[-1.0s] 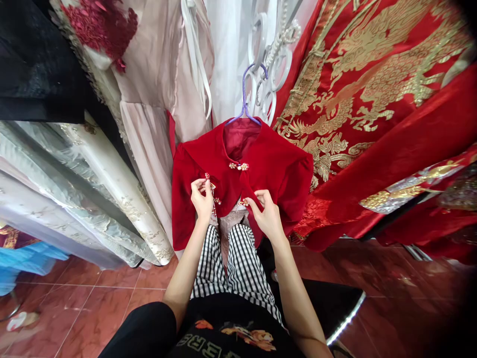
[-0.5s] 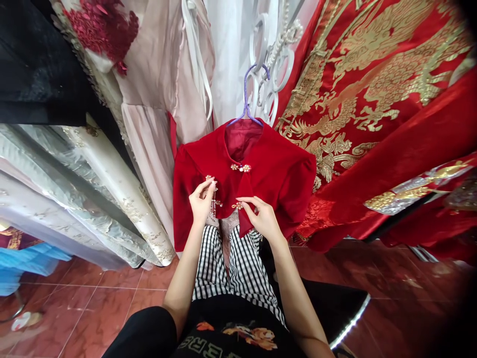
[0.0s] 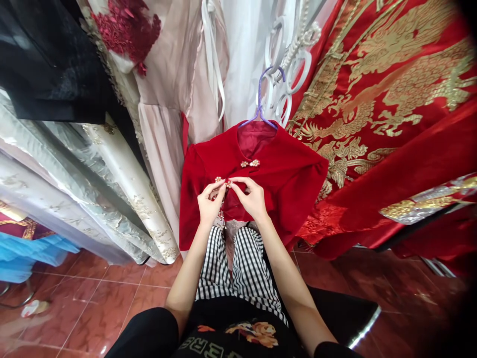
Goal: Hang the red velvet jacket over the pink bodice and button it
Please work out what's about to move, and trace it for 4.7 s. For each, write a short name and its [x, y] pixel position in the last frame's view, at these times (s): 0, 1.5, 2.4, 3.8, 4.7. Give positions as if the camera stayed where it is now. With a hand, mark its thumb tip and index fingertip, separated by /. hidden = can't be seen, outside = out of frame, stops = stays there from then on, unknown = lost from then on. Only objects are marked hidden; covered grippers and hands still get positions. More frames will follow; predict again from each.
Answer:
left hand: [224, 187]/[224, 179] [237, 211]/[226, 194] [226, 208]/[215, 203] [234, 214]/[232, 210] [225, 209]/[227, 205]
right hand: [231, 183]/[229, 179] [245, 215]/[248, 212] [252, 213]/[252, 207] [235, 211]/[234, 206] [260, 206]/[257, 204]

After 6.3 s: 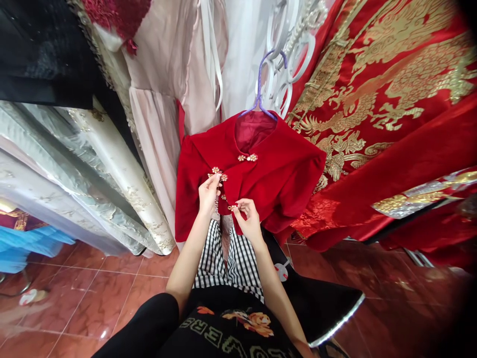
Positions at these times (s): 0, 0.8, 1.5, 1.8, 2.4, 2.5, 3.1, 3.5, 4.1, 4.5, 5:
red velvet jacket: [248, 175] [250, 175] [253, 176] [259, 169] [247, 147] [244, 147] [239, 213] [236, 259] [239, 262] stops
pink embroidered bodice: [227, 225] [227, 225] [227, 225] [227, 225] [227, 225] [227, 225] [244, 194] [243, 195] [249, 195] [247, 194] [231, 185]
purple wire hanger: [259, 102] [259, 102] [259, 102] [259, 102] [259, 102] [259, 102] [259, 102] [259, 102] [259, 102] [261, 101] [250, 94]
left hand: [221, 175]/[221, 175] [238, 165]/[238, 162] [251, 154]/[252, 155] [244, 142]/[244, 138] [222, 118]/[217, 121] [211, 112]/[207, 119] unknown
right hand: [235, 207]/[237, 204] [242, 211]/[244, 207] [244, 212]/[245, 208] [243, 181]/[244, 175] unknown

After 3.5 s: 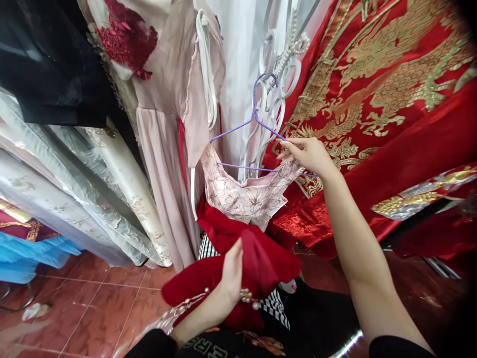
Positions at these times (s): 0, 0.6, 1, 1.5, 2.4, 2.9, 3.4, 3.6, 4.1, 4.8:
pink embroidered bodice: [242, 199] [245, 199] [245, 199] [233, 192] [247, 205] [250, 195] [251, 199] [250, 199] [248, 203] [254, 199]
purple wire hanger: [255, 116] [255, 117] [256, 116] [246, 111] [246, 111] [248, 113] [252, 115] stops
left hand: [249, 241]/[265, 240] [191, 122]/[198, 122] [209, 151]/[210, 151] [161, 160]/[170, 162] [205, 165]/[205, 164] [214, 134]/[211, 138] [217, 144]/[215, 147] [218, 144]/[216, 148] [223, 152]/[220, 155] [218, 147]/[214, 152]
right hand: [279, 141]/[276, 146] [286, 147]/[283, 139] [298, 151]/[294, 154] [364, 175]/[353, 177] [320, 178]/[318, 179] [327, 168]/[327, 174] [325, 171]/[325, 177] [320, 167]/[321, 172] [342, 154]/[346, 154] [332, 168]/[333, 169]

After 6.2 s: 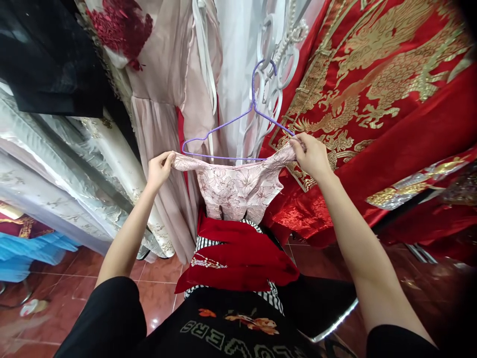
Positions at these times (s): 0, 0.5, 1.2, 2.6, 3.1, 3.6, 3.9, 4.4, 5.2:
red velvet jacket: [237, 258] [237, 258] [238, 243] hidden [271, 154] [257, 149] [255, 148] [252, 145] [251, 146]
pink embroidered bodice: [237, 188] [241, 190] [244, 189] [247, 192] stops
left hand: [173, 154]/[177, 154] [212, 131]/[213, 133] [266, 255]/[264, 250] [244, 129]/[238, 131] [254, 124]/[245, 145] [256, 105]/[239, 126] [240, 112]/[235, 110] [219, 124]/[218, 113] [182, 137]/[186, 130]
right hand: [291, 140]/[289, 143] [290, 141]/[288, 145] [301, 159]/[296, 158] unknown

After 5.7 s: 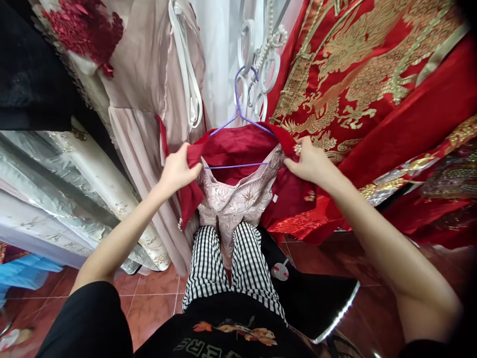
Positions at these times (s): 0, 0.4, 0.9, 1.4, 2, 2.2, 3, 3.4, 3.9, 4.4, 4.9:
red velvet jacket: [238, 151] [237, 155] [239, 179] [239, 177] [237, 180] [237, 177] [239, 164] [239, 177] [238, 180] stops
left hand: [197, 162]/[195, 154] [211, 138]/[201, 159] [215, 148]/[209, 138] [199, 192]/[199, 181] [187, 239]/[185, 238] unknown
right hand: [281, 159]/[288, 144] [252, 155]/[253, 151] [263, 147]/[267, 127] [282, 176]/[287, 173] [279, 227]/[281, 229] [288, 218]/[303, 224] [251, 169]/[254, 162] [246, 169]/[248, 163] [241, 160]/[243, 155] [240, 159]/[242, 155] [237, 158]/[240, 154]

